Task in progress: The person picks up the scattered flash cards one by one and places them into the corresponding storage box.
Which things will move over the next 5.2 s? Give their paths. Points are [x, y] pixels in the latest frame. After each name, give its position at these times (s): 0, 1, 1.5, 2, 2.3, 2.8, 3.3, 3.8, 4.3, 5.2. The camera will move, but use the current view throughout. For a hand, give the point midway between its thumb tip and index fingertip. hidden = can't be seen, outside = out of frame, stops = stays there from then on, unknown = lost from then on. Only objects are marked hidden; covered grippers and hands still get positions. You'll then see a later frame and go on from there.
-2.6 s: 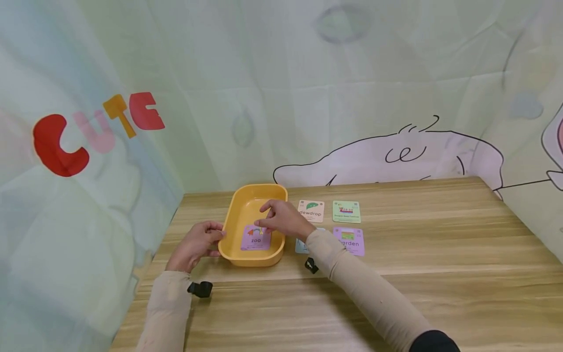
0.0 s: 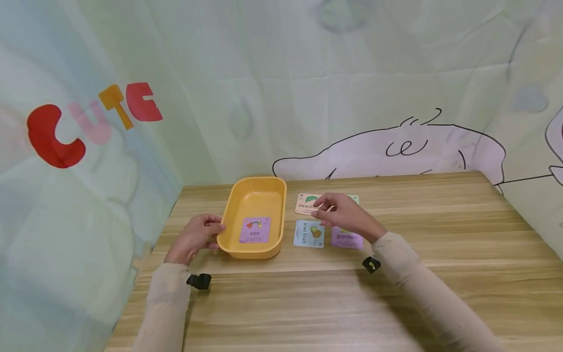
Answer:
right hand: [302, 210] [326, 216] [333, 219] [336, 224] [337, 225] stops

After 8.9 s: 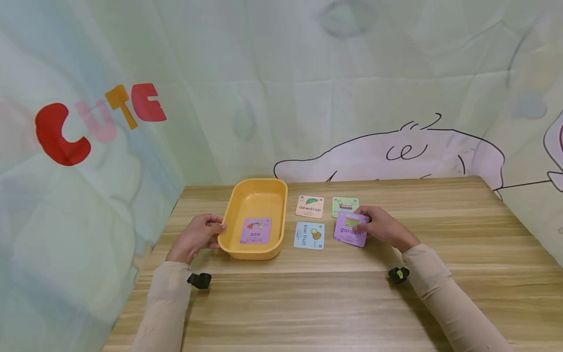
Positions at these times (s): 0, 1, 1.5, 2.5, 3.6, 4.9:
purple garden flash card: [351, 228] [351, 227] [352, 226] [349, 223] [347, 218] [341, 214]
right hand: [341, 225] [342, 223] [342, 222] [340, 216] [339, 211] [334, 209]

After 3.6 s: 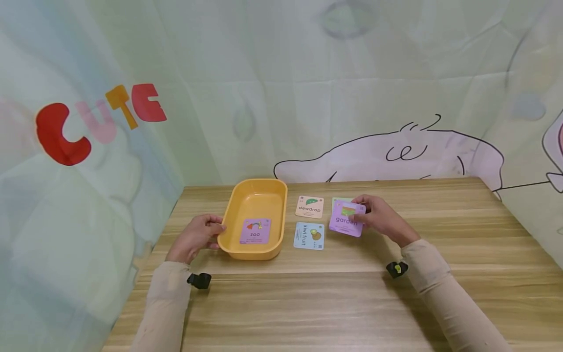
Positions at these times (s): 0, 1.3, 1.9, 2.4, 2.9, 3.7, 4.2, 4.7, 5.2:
purple garden flash card: [347, 218] [341, 215] [337, 214] [331, 214] [328, 214] [325, 213] [321, 213] [317, 212] [312, 211]
right hand: [339, 212] [333, 210] [329, 209] [323, 208] [320, 208] [316, 206] [312, 206] [308, 206] [303, 206]

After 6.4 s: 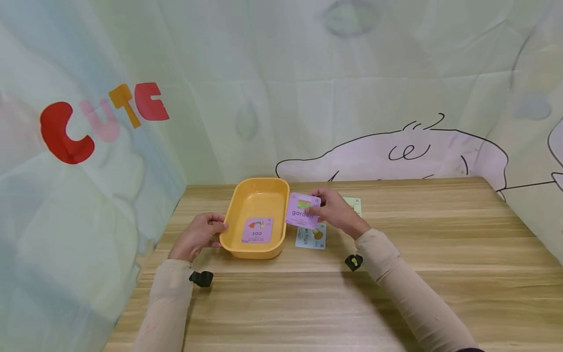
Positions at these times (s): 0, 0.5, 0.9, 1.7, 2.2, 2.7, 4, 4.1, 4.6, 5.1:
purple garden flash card: [303, 211] [299, 211] [296, 211] [289, 212] [285, 213] [280, 214] [272, 215] [271, 216] [268, 216] [264, 216]
right hand: [295, 205] [291, 206] [288, 206] [282, 207] [278, 208] [273, 208] [265, 210] [264, 211] [262, 211] [258, 211]

